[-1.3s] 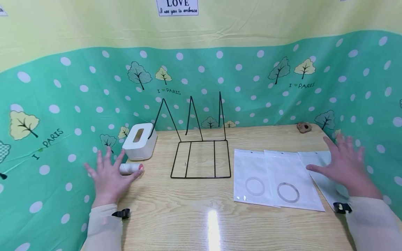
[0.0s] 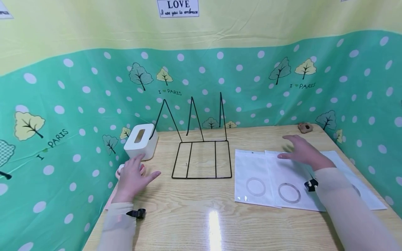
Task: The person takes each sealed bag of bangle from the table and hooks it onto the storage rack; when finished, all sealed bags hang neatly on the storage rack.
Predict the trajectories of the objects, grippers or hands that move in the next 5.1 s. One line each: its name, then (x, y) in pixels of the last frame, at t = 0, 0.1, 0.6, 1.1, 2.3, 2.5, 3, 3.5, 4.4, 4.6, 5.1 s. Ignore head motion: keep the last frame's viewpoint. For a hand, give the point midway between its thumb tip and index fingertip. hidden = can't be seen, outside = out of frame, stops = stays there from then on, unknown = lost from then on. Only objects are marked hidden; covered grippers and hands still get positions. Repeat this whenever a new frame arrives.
sealed bag with pink bangle: (255, 178) (255, 178) (255, 178) (255, 178) (253, 170) (251, 167) (251, 161) (252, 159) (254, 154) (257, 152) (265, 154)
left hand: (148, 164) (151, 164) (160, 167) (169, 172) (172, 175) stops
right hand: (280, 146) (278, 147) (267, 147) (258, 152) (254, 148) (254, 144) (257, 138) (262, 137) (268, 136) (273, 136) (283, 135)

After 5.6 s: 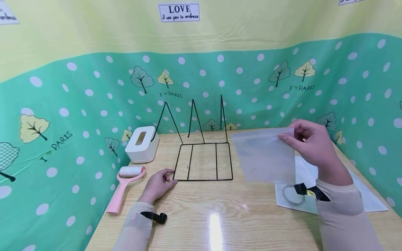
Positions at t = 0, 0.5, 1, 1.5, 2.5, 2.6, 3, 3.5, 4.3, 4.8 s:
sealed bag with pink bangle: (265, 155) (256, 156) (243, 157) (233, 155) (220, 156) (218, 157) (211, 160) (201, 162) (191, 163) (185, 163)
left hand: (173, 177) (173, 177) (173, 177) (173, 177) (176, 175) (177, 175) (183, 177) (185, 181) (174, 179) (167, 175)
right hand: (284, 137) (273, 137) (258, 137) (250, 136) (233, 138) (232, 138) (224, 141) (214, 145) (205, 151) (199, 152)

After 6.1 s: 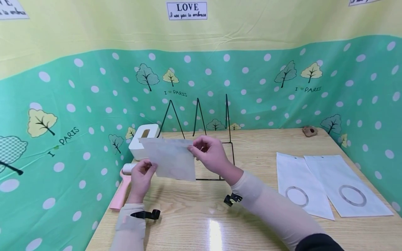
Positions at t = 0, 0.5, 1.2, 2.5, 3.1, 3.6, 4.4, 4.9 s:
sealed bag with pink bangle: (170, 159) (165, 157) (161, 157) (167, 145) (169, 139) stops
left hand: (152, 165) (146, 163) (143, 162) (146, 148) (148, 141) stops
right hand: (187, 149) (182, 147) (177, 148) (181, 132) (182, 126) (182, 122) (182, 123) (184, 126)

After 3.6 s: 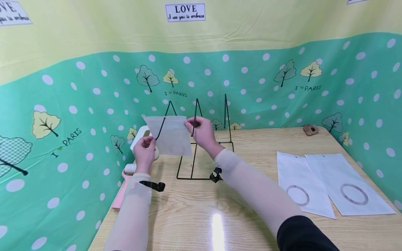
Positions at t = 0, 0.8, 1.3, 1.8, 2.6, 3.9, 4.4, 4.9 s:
left hand: (150, 138) (151, 138) (150, 139) (148, 141) (148, 153) (171, 171) (173, 173) (175, 175)
right hand: (182, 123) (182, 123) (184, 126) (192, 132) (230, 136) (288, 126) (301, 128) (305, 134)

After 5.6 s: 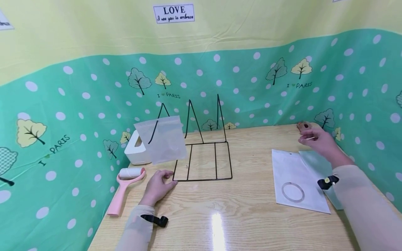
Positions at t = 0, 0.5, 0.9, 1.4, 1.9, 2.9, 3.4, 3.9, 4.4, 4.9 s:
sealed bag with brown bangle: (298, 180) (298, 180) (298, 180) (296, 180) (289, 179) (286, 180) (286, 179) (286, 180) (286, 180) (285, 176)
right hand: (299, 137) (294, 146) (291, 151) (287, 154) (277, 154) (281, 155) (280, 156) (279, 157) (279, 155) (280, 149)

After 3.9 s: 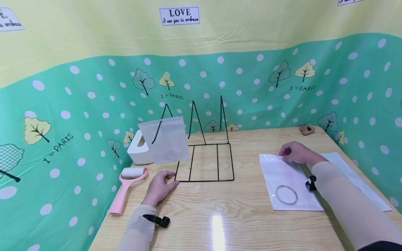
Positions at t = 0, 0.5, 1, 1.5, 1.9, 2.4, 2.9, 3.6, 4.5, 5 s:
sealed bag with brown bangle: (288, 182) (288, 182) (287, 178) (284, 175) (284, 177) (285, 175) (285, 173) (284, 169) (280, 157) (272, 155)
right hand: (281, 159) (281, 157) (282, 151) (282, 149) (282, 151) (285, 149) (288, 146) (294, 145) (293, 138) (287, 137)

